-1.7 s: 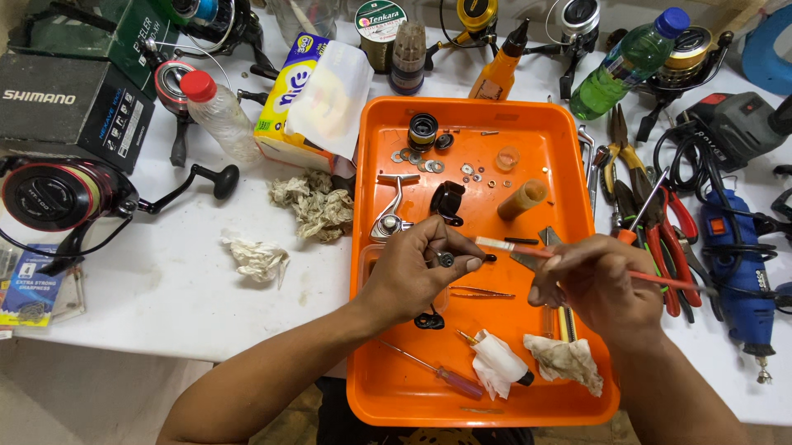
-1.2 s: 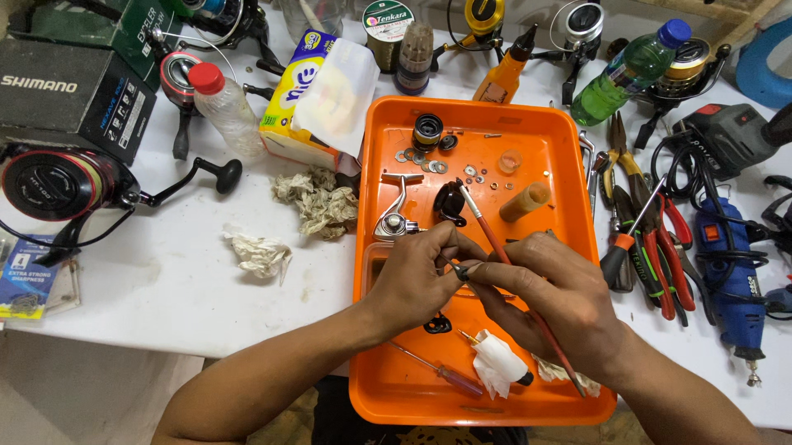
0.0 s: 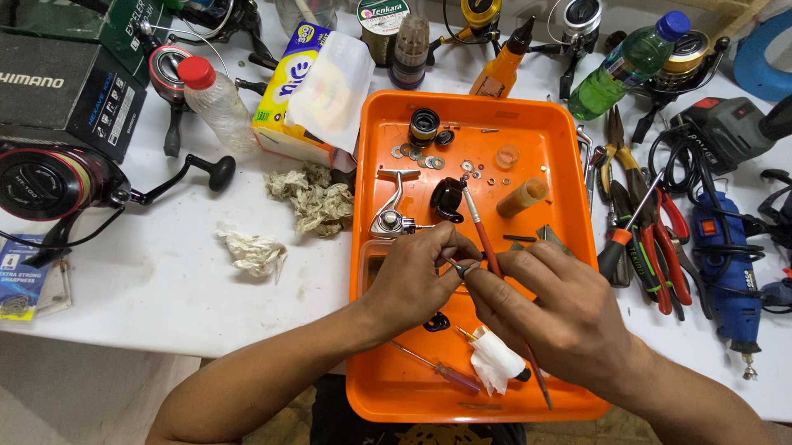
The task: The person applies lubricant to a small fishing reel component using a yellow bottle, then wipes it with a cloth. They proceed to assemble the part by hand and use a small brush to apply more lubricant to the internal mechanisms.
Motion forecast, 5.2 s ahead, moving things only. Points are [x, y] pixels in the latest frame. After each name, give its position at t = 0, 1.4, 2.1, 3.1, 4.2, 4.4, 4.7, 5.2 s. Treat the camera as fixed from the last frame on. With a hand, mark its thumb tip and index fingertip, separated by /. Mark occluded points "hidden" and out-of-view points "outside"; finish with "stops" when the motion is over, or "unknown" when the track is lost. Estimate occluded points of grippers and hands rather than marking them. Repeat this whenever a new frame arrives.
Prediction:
red-handled small paintbrush: [507, 294] [646, 311] [638, 268] [526, 364] [524, 365] [518, 361] [525, 362] [531, 364]
right hand: [474, 284]/[469, 269] [596, 303]/[558, 277] [579, 269]/[545, 274] [503, 357]/[495, 332] [501, 361]/[494, 335] [496, 360]/[490, 334] [511, 374]/[497, 338] [509, 372]/[499, 334]

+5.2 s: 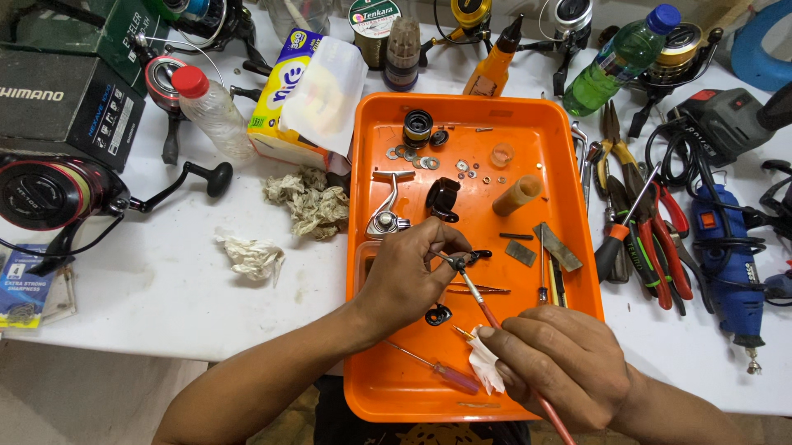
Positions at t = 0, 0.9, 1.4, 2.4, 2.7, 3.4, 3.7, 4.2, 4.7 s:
red-handled small paintbrush: [520, 361] [530, 297] [511, 298] [560, 288] [540, 279] [532, 277] [534, 275] [536, 274] [567, 270]
reel bail wire with black arm: [442, 272] [444, 277] [442, 276] [430, 274] [426, 272] [423, 276] [420, 274] [422, 279] [430, 278]
small silver line roller: hidden hidden [465, 275] [484, 273] [489, 272] [482, 276] [485, 269] [488, 268] [511, 267]
left hand: [463, 258]/[464, 249] [474, 264]/[472, 257] [462, 256]/[461, 250] [481, 271]/[455, 257] [478, 267]/[434, 250] [476, 265]/[432, 250] [479, 260]/[429, 251] [481, 267]/[430, 257] [474, 259]/[432, 253]
right hand: [498, 370]/[489, 332] [487, 289]/[491, 268] [475, 283]/[480, 270] [534, 298]/[520, 256] [494, 284]/[503, 261] [483, 285]/[490, 262] [490, 272]/[491, 263] [495, 269]/[492, 262] [515, 272]/[519, 253]

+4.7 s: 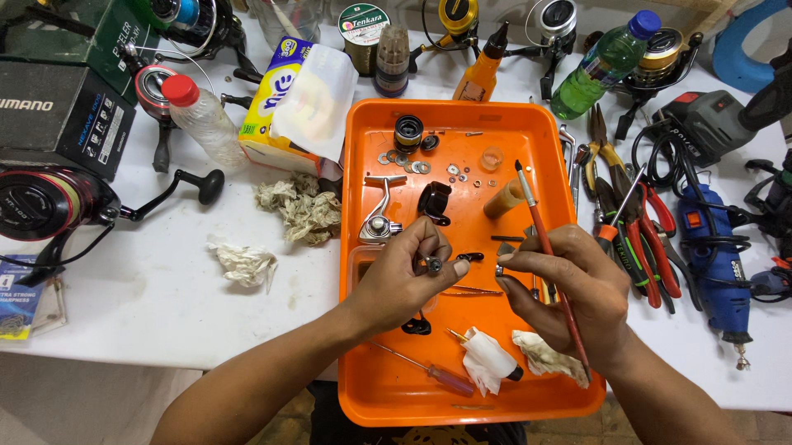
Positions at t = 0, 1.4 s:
reel bail wire with black arm: [421, 282] [437, 284]
left hand: [464, 262]/[423, 257] [462, 266]/[459, 271]
right hand: [504, 275]/[507, 255] [490, 281]/[494, 259]

